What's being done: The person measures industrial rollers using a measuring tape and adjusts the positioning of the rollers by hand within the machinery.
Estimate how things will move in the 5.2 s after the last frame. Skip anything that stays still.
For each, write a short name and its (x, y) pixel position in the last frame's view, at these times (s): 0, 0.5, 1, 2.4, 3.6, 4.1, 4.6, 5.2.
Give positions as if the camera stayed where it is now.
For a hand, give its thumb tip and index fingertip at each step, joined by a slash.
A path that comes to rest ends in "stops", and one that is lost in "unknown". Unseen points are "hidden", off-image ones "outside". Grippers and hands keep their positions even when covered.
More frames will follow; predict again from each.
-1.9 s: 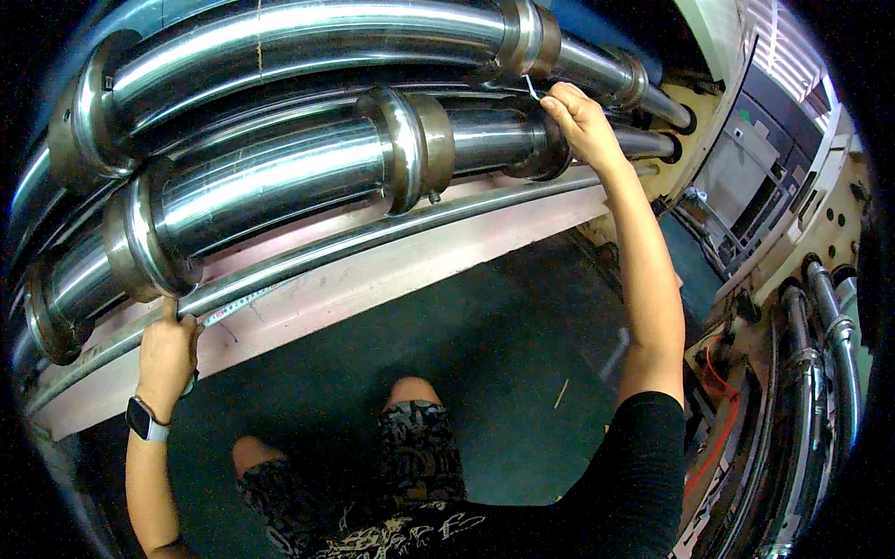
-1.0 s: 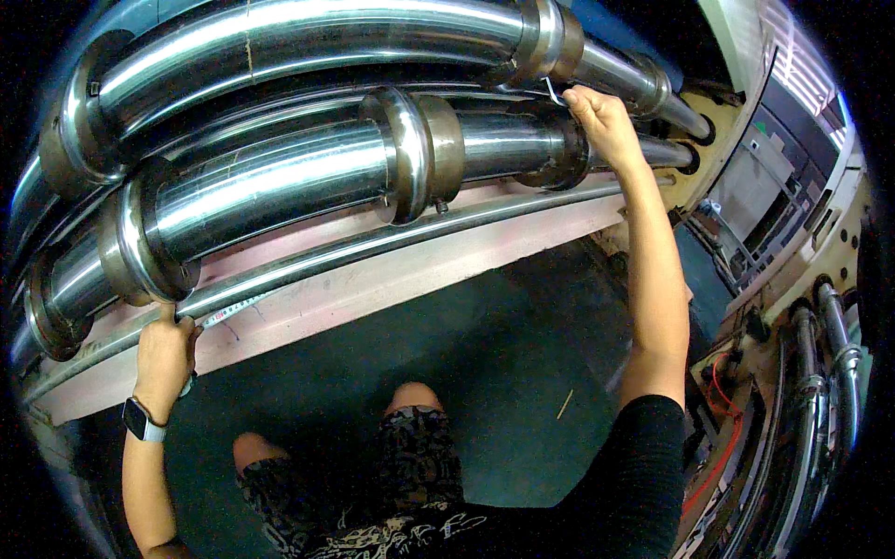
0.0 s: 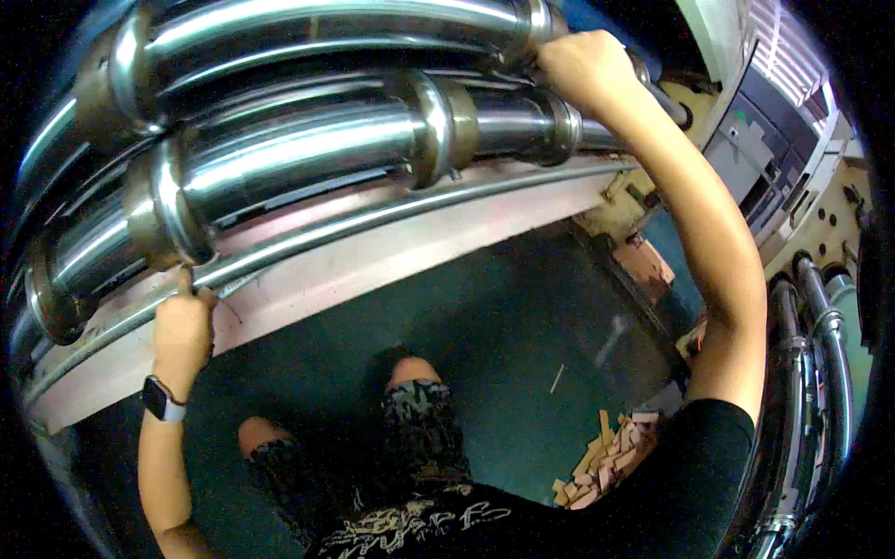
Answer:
green-cased measuring tape: (213, 310) (228, 290) hidden hidden hidden hidden hidden hidden
steel roller collar: (56, 286) (56, 286) (56, 286) (56, 286) (56, 286) (32, 326) hidden hidden
left hand: (207, 304)/(201, 304) (207, 301)/(205, 294) (228, 286)/(224, 279) (248, 260)/(221, 233) (240, 268)/(237, 248) (209, 278)/(191, 244) (208, 282)/(183, 249) (275, 278)/(253, 255)
right hand: (550, 71)/(570, 68) (516, 11)/outside (551, 5)/(574, 11) (123, 299)/(132, 299) (97, 296)/(124, 289) (38, 325)/(34, 292) unknown

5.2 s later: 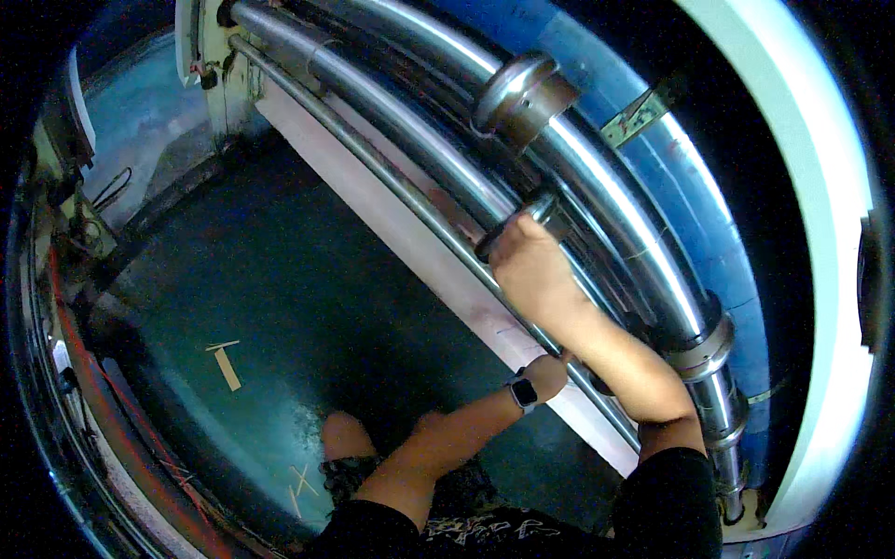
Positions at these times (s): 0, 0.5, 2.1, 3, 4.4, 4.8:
green-cased measuring tape: hidden (527, 423) (143, 269) (142, 236) (136, 213) (145, 231)
small metal hex key: hidden hidden hidden (433, 276) (457, 223) (475, 180)
steel roller collar: (523, 224) (548, 232) stops
left hand: (557, 374)/(565, 352) (522, 419)/(514, 416) (177, 269)/(175, 266) (176, 235)/(171, 235) (171, 217)/(163, 214) (182, 225)/(175, 223)
right hand: (514, 265)/(516, 260) (461, 279)/(468, 265) (502, 306)/(501, 310) (467, 299)/(460, 289) (441, 201)/(434, 204) (457, 186)/(447, 192)

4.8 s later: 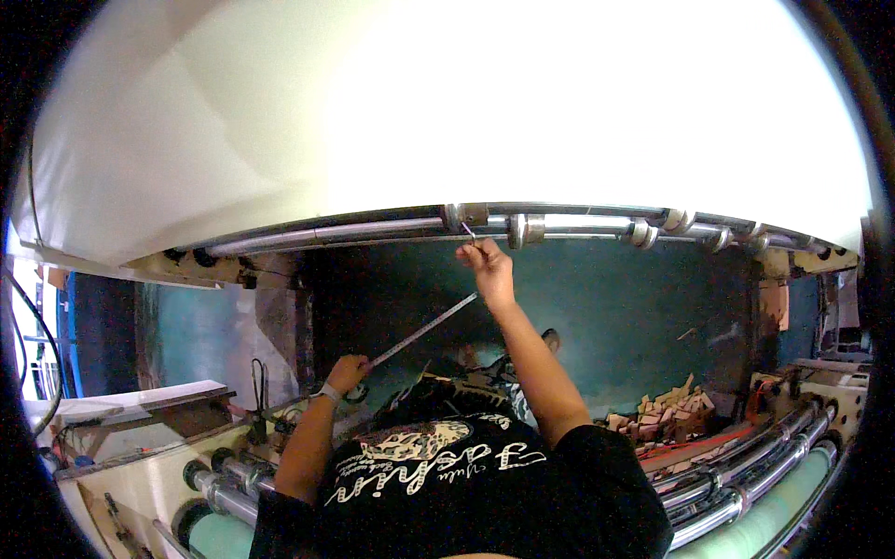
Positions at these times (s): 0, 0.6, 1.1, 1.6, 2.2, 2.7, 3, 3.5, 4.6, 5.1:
green-cased measuring tape: (357, 390) (352, 396) (358, 397) (371, 398) (389, 386) (434, 267) (458, 247) (399, 239) (426, 247) (401, 250)
small metal hex key: (470, 233) (471, 235) (473, 235) (486, 232) (489, 226) (716, 235) (708, 220) hidden hidden hidden
steel roller collar: (466, 215) (466, 215) (466, 215) (466, 215) (466, 215) (466, 215) (463, 217) (460, 219) (472, 222) (441, 220)
left hand: (368, 367)/(363, 369) (369, 374)/(364, 377) (374, 373)/(368, 377) (385, 374)/(379, 378) (400, 360)/(397, 359) (476, 240)/(464, 245) (502, 218)/(489, 229) (447, 228)/(436, 189) (467, 229)/(460, 193) (439, 229)/(422, 186)
right hand: (467, 249)/(465, 252) (458, 245)/(455, 251) (464, 244)/(466, 255) (497, 232)/(504, 246) (505, 231)/(506, 217) (703, 228)/(697, 224) (697, 210)/(694, 215) (703, 206)/(700, 211) (707, 206)/(712, 199) (706, 204)/(709, 199)

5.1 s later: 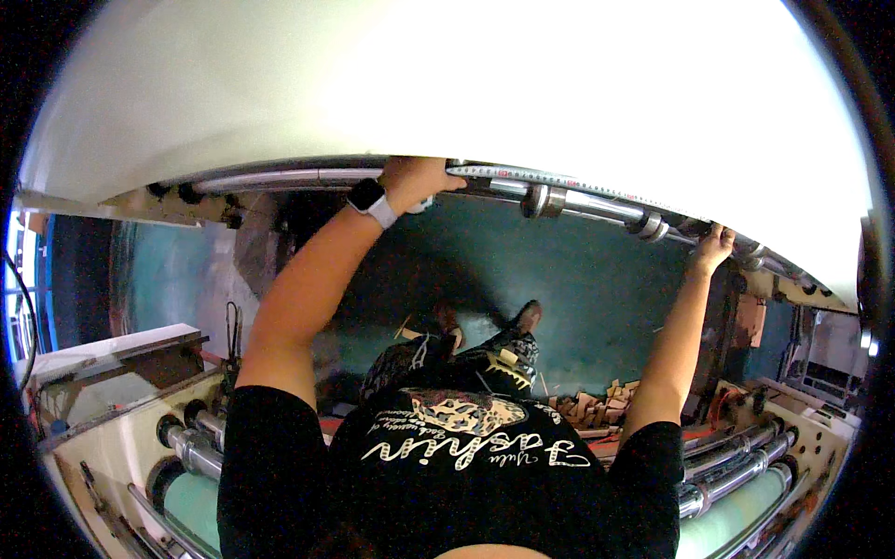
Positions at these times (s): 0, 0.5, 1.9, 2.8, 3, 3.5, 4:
green-cased measuring tape: (420, 203) (402, 194) (384, 185) stops
steel roller collar: (468, 177) (452, 167) stops
left hand: (464, 186)/(452, 139) (445, 182)/(438, 128) (430, 159)/(421, 156) (435, 153)/(417, 163) (436, 153)/(420, 161) (441, 157)/(423, 159) (435, 155)/(427, 150)
right hand: (720, 217)/(722, 212) (723, 215)/(722, 213) (728, 218)/(728, 213) (725, 225)/(722, 223) (726, 223)/(723, 221) (725, 225)/(723, 227) (723, 231)/(720, 234)

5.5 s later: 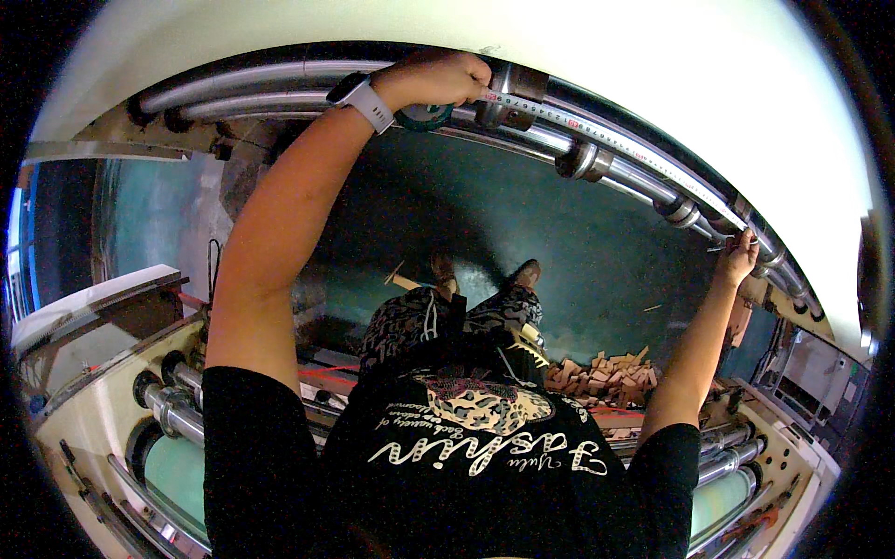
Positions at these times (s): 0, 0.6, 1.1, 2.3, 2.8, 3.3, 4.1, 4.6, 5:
green-cased measuring tape: (424, 113) (435, 120) (460, 122) (406, 127) (415, 113) (418, 112) (413, 114) (409, 112) (402, 113)
left hand: (484, 94)/(467, 98) (498, 113)/(490, 64) (499, 119)/(496, 62) (479, 116)/(464, 94) (475, 89)/(465, 93) (479, 89)/(468, 94) (474, 93)/(465, 96) (472, 92)/(463, 95) (468, 91)/(457, 98)

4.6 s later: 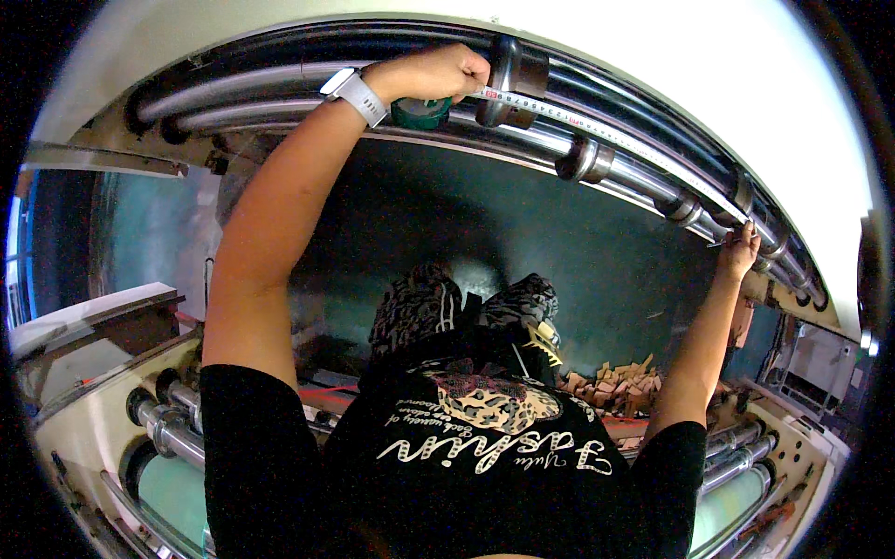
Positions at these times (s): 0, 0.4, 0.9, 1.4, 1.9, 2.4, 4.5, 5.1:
green-cased measuring tape: (421, 110) (415, 110) (414, 111) (416, 127) (357, 271) (334, 306) (294, 288) (293, 285)
small metal hex key: (719, 245) (720, 248) (722, 249) (721, 270) hidden hidden (544, 127) hidden
left hand: (483, 92)/(473, 95) (479, 90)/(469, 96) (477, 92)/(466, 96) (466, 111)/(452, 112) (379, 259)/(373, 257) (350, 285)/(347, 283) (309, 270)/(307, 275) (312, 266)/(307, 266)
right hand: (751, 225)/(748, 232) (754, 228)/(750, 232) (755, 230)/(751, 232) (741, 232)/(739, 234) (540, 146)/(535, 136) (522, 108)/(524, 103) (556, 140)/(556, 136) (536, 114)/(543, 105)

